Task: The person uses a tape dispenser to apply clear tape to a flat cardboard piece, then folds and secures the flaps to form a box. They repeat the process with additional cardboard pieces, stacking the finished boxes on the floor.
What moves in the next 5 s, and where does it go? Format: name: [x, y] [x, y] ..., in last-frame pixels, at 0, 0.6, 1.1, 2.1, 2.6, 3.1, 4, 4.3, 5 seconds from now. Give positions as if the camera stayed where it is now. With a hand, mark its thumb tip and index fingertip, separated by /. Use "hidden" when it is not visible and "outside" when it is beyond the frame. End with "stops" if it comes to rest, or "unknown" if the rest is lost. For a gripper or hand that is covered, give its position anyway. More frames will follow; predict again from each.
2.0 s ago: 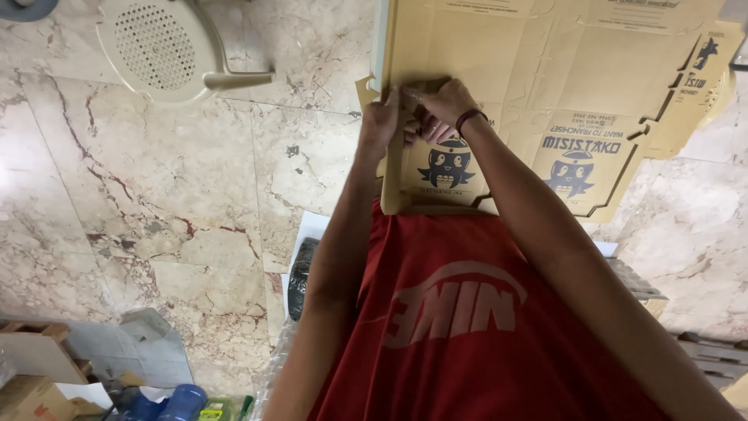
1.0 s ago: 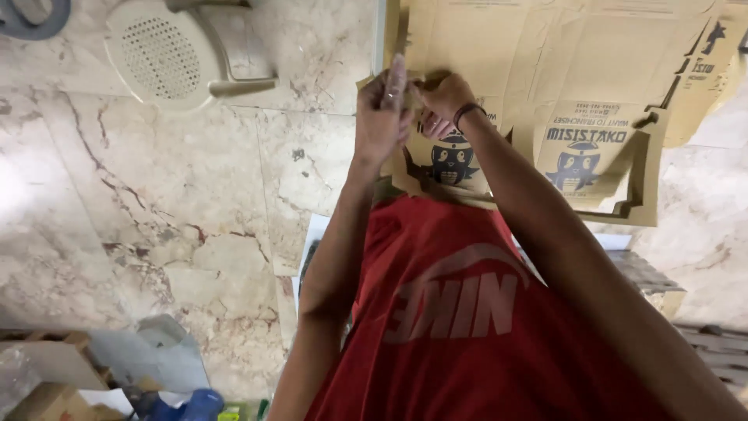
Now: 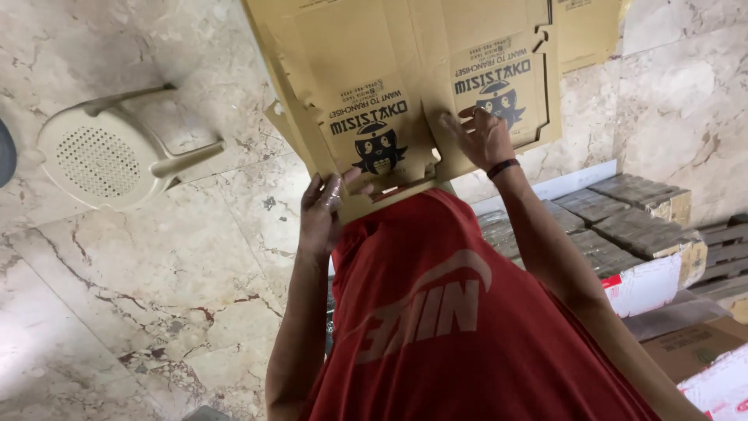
printed die-cut cardboard sheet: [409, 64] [421, 54] [427, 38] [431, 47] [430, 46] [427, 48] [427, 38] [428, 47] [431, 47]
left hand: [337, 174]/[340, 164] [393, 90]/[361, 61] [413, 83]/[386, 19] [415, 85]/[384, 19] [380, 87]/[386, 20] [402, 84]/[419, 38] [405, 68]/[393, 62] [438, 64]/[420, 93] [434, 65]/[452, 86]
right hand: [447, 120]/[463, 119] [428, 121]/[434, 138] [445, 104]/[436, 131] [440, 81]/[445, 95] [439, 74]/[426, 92] [440, 73]/[430, 83] [427, 87]/[418, 96] [448, 88]/[466, 105] [445, 76]/[473, 90]

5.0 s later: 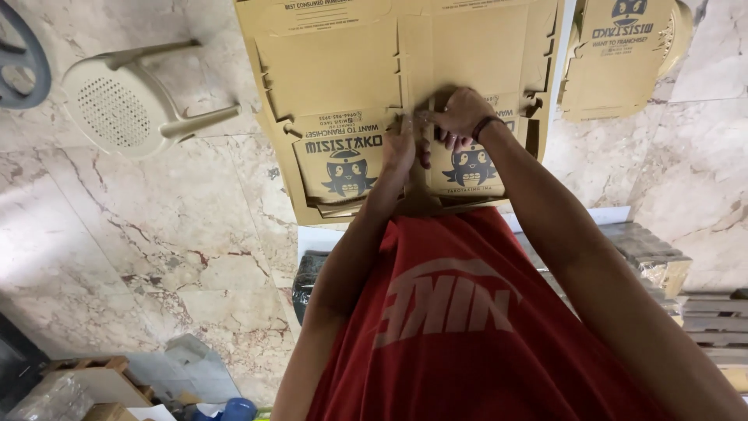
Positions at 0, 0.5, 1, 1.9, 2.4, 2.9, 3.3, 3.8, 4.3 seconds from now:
printed die-cut cardboard sheet: [411, 94] [408, 89] [408, 92] [406, 88] [404, 93] [409, 92] [412, 99] [399, 96] [395, 135]
left hand: [409, 113]/[426, 135] [419, 110]/[434, 147] [414, 114]/[428, 133] [406, 102]/[420, 122] [397, 95]/[409, 119] [401, 91]/[417, 111] [402, 88]/[421, 103] [383, 51]/[362, 32] [406, 59]/[407, 18]
right hand: [419, 125]/[446, 142] [418, 118]/[443, 143] [394, 114]/[428, 127] [397, 113]/[430, 128] [393, 112]/[427, 128] [414, 104]/[419, 92] [407, 92]/[406, 73] [527, 188]/[513, 190] [404, 209]/[393, 198]

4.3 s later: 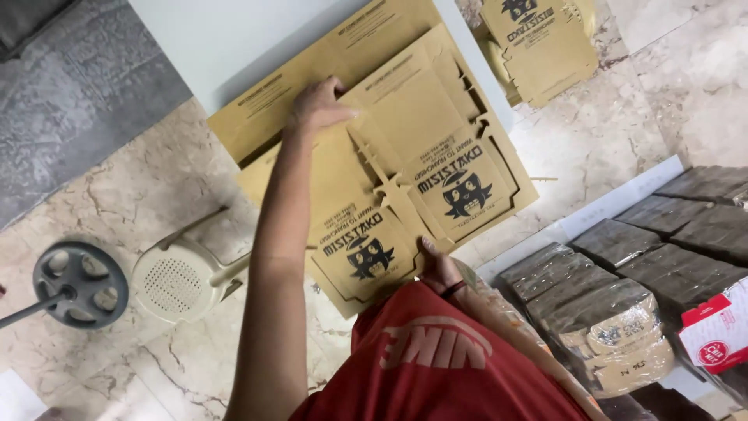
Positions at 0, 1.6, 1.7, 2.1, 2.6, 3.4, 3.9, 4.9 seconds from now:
printed die-cut cardboard sheet: [380, 175] [400, 129] [359, 139] [361, 159] [364, 146] [364, 144] [357, 138] [359, 139]
left hand: [353, 111]/[342, 88] [386, 241]/[376, 228] [382, 235]/[384, 221] [383, 247]/[391, 251] [405, 258]/[402, 259] [484, 144]/[448, 101] [496, 166]/[467, 111] [476, 163]/[471, 107]

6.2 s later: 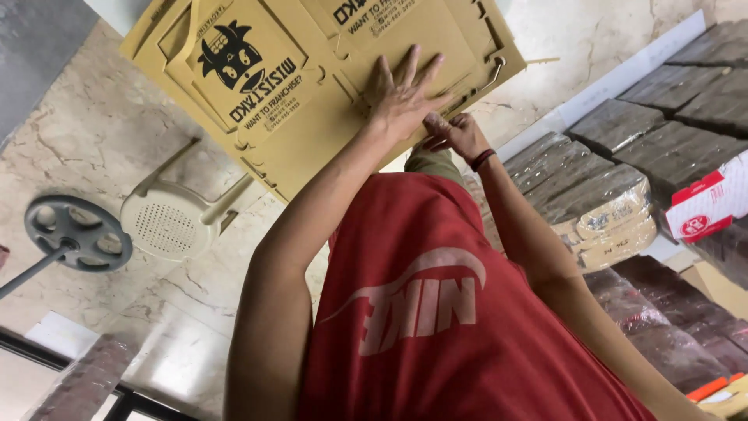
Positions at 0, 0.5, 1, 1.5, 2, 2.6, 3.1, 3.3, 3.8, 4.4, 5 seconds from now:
printed die-cut cardboard sheet: [327, 70] [332, 67] [337, 73] [338, 70] [329, 75] [338, 54] [339, 50] [337, 44] [340, 40] [334, 42] [321, 51]
left hand: [396, 103]/[452, 92] [409, 112]/[453, 88] [389, 101]/[440, 65] [380, 91]/[442, 70] [374, 85]/[436, 76] [449, 101]/[450, 80] [482, 99]/[478, 78] [482, 93]/[473, 77] [491, 85]/[479, 75] [488, 85]/[482, 73] [460, 98]/[463, 87]
right hand: [427, 116]/[427, 138] [421, 116]/[415, 137] [394, 140]/[391, 165] [398, 125]/[402, 152] [390, 138]/[392, 164] [479, 86]/[471, 86] [528, 50]/[509, 86] [537, 48]/[505, 78] [515, 59]/[501, 83] [489, 77]/[476, 85] [494, 44]/[496, 72]

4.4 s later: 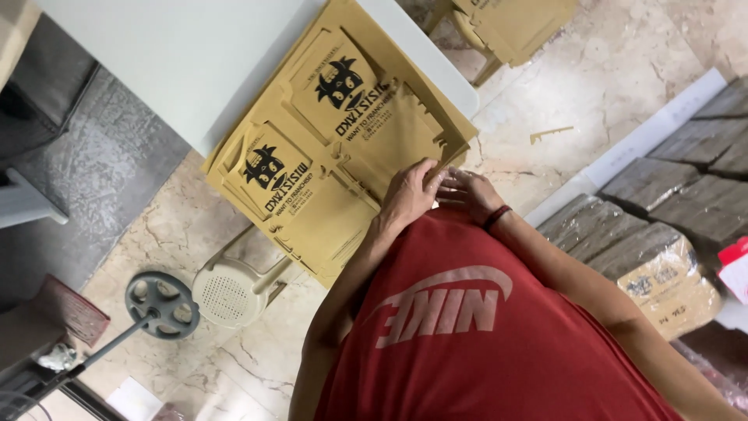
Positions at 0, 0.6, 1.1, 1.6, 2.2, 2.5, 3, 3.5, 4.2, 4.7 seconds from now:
printed die-cut cardboard sheet: [339, 152] [318, 164] [316, 169] [326, 145] [347, 105] stops
printed cardboard box blank: [380, 123] [394, 117] [488, 99] [660, 49] outside [507, 4] [508, 0] [504, 9] [494, 23] [498, 18]
left hand: [443, 175]/[440, 167] [411, 189]/[414, 181] [427, 181]/[425, 167] [458, 147]/[444, 141] [446, 230]/[448, 233] [442, 266]/[438, 264] [432, 269]/[424, 273] [442, 239]/[432, 249] [474, 4]/[448, 19] outside
right hand: [449, 168]/[447, 173] [447, 146]/[456, 163] [557, 117]/[553, 104] [711, 34]/[722, 26] outside outside/[565, 6] outside/[568, 24] [556, 19]/[559, 33] outside outside/[581, 27]

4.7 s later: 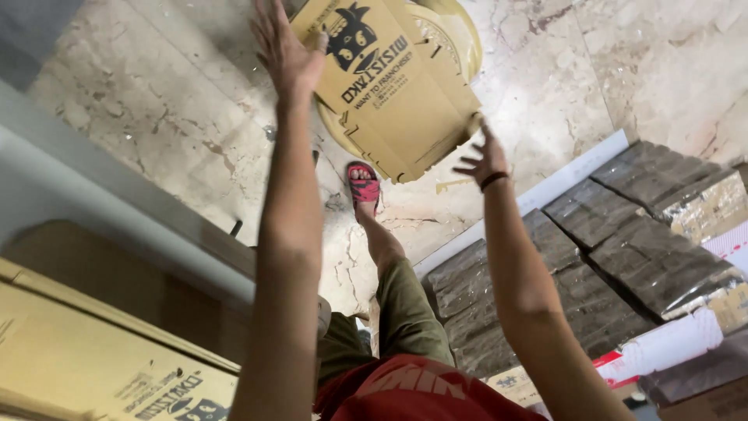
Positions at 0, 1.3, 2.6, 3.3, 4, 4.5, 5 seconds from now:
printed die-cut cardboard sheet: [70, 374] [70, 374] [70, 374] [148, 345] [143, 346] [133, 362] [135, 357]
printed cardboard box blank: [386, 84] [388, 78] [283, 212] stops
left hand: [323, 28]/outside [279, 45]/[255, 9] outside outside outside outside outside
right hand: [484, 118]/[479, 134] [471, 98]/[483, 86] outside [2, 418]/outside [17, 410]/outside outside [13, 417]/outside

